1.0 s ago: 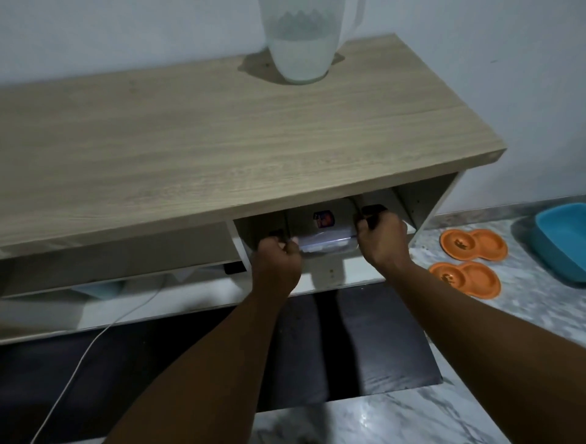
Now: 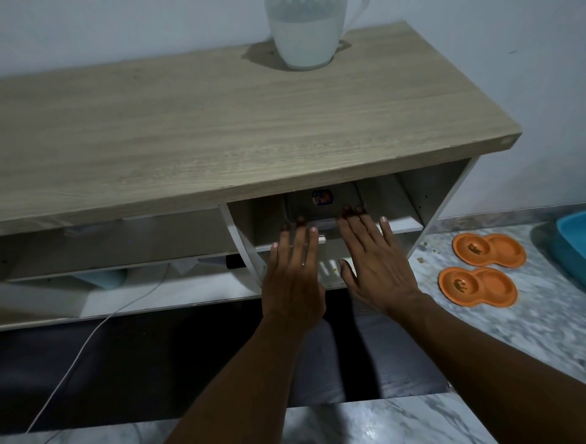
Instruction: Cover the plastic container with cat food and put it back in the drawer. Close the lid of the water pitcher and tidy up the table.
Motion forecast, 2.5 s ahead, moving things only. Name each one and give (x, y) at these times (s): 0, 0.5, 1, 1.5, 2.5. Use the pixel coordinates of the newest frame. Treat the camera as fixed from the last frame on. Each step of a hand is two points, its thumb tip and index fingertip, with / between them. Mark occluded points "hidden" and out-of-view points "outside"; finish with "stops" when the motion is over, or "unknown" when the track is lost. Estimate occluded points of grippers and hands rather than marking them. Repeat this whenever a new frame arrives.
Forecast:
clear plastic food container with labeled lid: (324, 208) (379, 172) (379, 172) hidden hidden
left hand: (310, 286)/(309, 231) (365, 213)/(351, 123) outside outside outside
right hand: (342, 260)/(344, 219) (449, 174)/(433, 149) unknown

